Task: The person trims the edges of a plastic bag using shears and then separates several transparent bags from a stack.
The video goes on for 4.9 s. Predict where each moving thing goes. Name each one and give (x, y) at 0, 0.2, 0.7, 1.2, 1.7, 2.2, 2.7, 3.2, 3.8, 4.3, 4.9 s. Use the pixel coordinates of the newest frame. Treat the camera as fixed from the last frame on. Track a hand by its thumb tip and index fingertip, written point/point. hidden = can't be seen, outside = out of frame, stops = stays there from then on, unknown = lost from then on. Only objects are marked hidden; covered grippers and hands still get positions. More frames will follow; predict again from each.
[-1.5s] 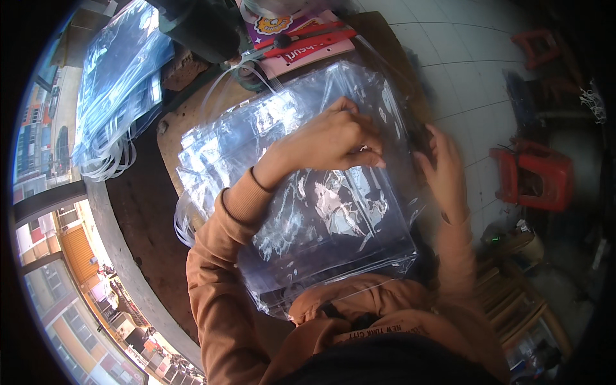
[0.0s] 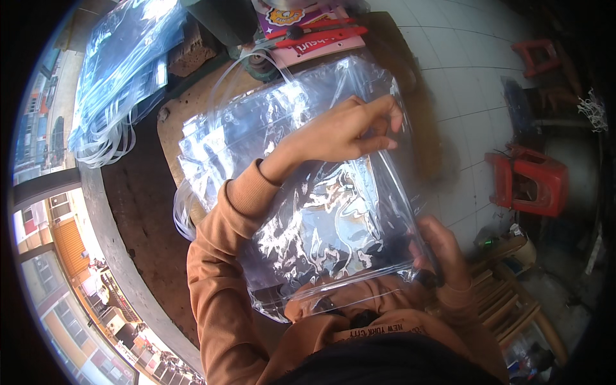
dark-handled shears: (424, 248) (423, 247) (423, 246) (421, 234) (420, 231) (426, 229) (423, 233) (424, 230) (444, 135) (426, 130) (426, 130)
transparent plastic bag with handles: (322, 200) (322, 201) (325, 198) (322, 199) (323, 198) (326, 198) (325, 199) (326, 199) (323, 190) (319, 188) (315, 165)
left hand: (393, 146)/(390, 127) (392, 147)/(389, 126) (370, 131)/(362, 121) (369, 129)/(361, 123) (368, 127)/(360, 121) (376, 128)/(360, 120) (375, 128)/(359, 121) (375, 128)/(359, 121) (372, 131)/(359, 123) (367, 137)/(357, 127) (382, 179)/(384, 173)
right hand: (404, 263)/(409, 229) (404, 261)/(409, 230) (409, 250)/(410, 228) (408, 248)/(404, 214) (402, 249)/(406, 214) (413, 247)/(408, 209) (405, 252)/(406, 211) (404, 250)/(406, 211) (435, 153)/(450, 135) (409, 173)/(413, 157) (398, 174)/(399, 170)

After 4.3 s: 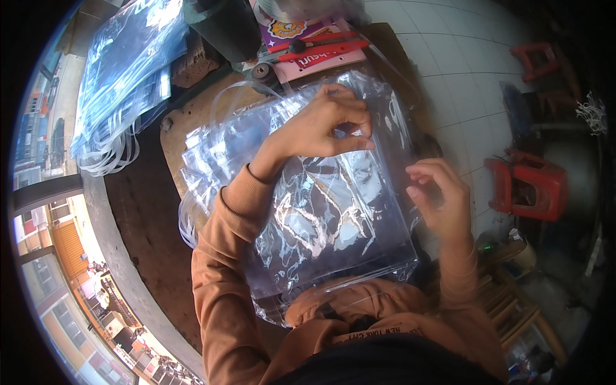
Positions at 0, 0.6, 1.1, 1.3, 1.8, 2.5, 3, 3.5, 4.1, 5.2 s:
transparent plastic bag with handles: (322, 200) (319, 178) (311, 177) (310, 179) (302, 177) (305, 174) (303, 175) (298, 166) (304, 170) (323, 199)
left hand: (369, 151)/(360, 141) (383, 191)/(386, 186) (384, 213)/(391, 209) (383, 224)/(393, 219) (382, 224)/(384, 224) (388, 229)/(380, 230) (385, 229)/(387, 228) (385, 211)/(384, 211) (380, 225)/(374, 223) (341, 260)/(349, 269)
right hand: (410, 186)/(414, 171) (399, 186)/(401, 183) (398, 182)/(400, 182) (398, 113)/(403, 115) outside (369, 115)/(374, 101) (366, 107)/(367, 107) (347, 87)/(343, 79) (484, 89)/(487, 100) (402, 257)/(397, 260)

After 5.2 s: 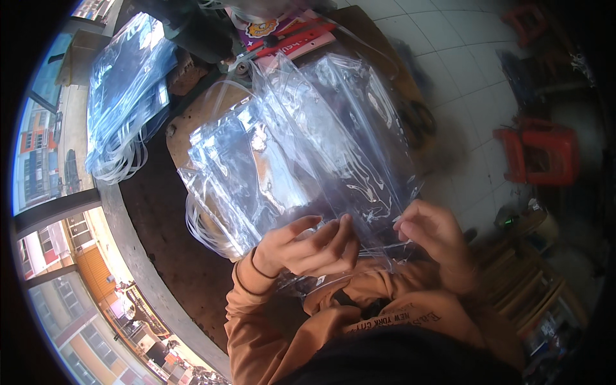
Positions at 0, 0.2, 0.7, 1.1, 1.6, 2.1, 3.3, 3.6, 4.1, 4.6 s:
transparent plastic bag with handles: (313, 173) (311, 173) (313, 171) (314, 170) (314, 169) (306, 171) (289, 181) (291, 173) (320, 170) (331, 154)
left hand: (336, 230)/(346, 239) (338, 225)/(346, 239) (340, 226)/(348, 239) (343, 235)/(351, 235) (344, 234)/(352, 235) (363, 326)/(386, 296) (256, 253)/(244, 240) (276, 254)/(273, 248) (350, 258)/(266, 175) (366, 220)/(317, 156)
right hand: (401, 224)/(398, 228) (388, 202)/(389, 199) (372, 153)/(369, 154) (375, 154)/(370, 158) (385, 164)/(378, 172) (396, 148)/(395, 149) (377, 159)/(380, 143) (377, 157)/(382, 140) (345, 297)/(350, 245) (375, 256)/(368, 235)

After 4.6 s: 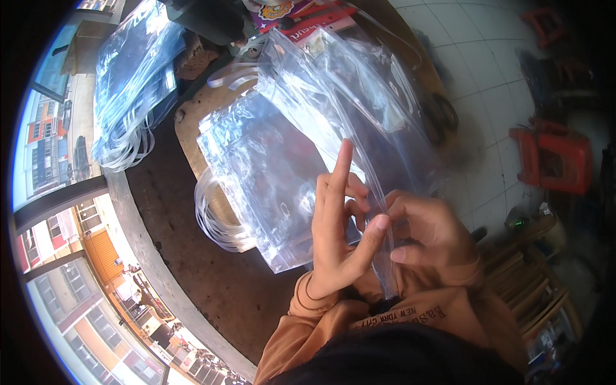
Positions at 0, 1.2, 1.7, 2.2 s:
left hand: (385, 217)/(336, 146) (356, 233)/(374, 196) (362, 215)/(342, 181) (361, 228)/(357, 165)
right hand: (391, 255)/(386, 233) (411, 218)/(405, 209) (419, 204)/(414, 196) (408, 205)/(404, 186)

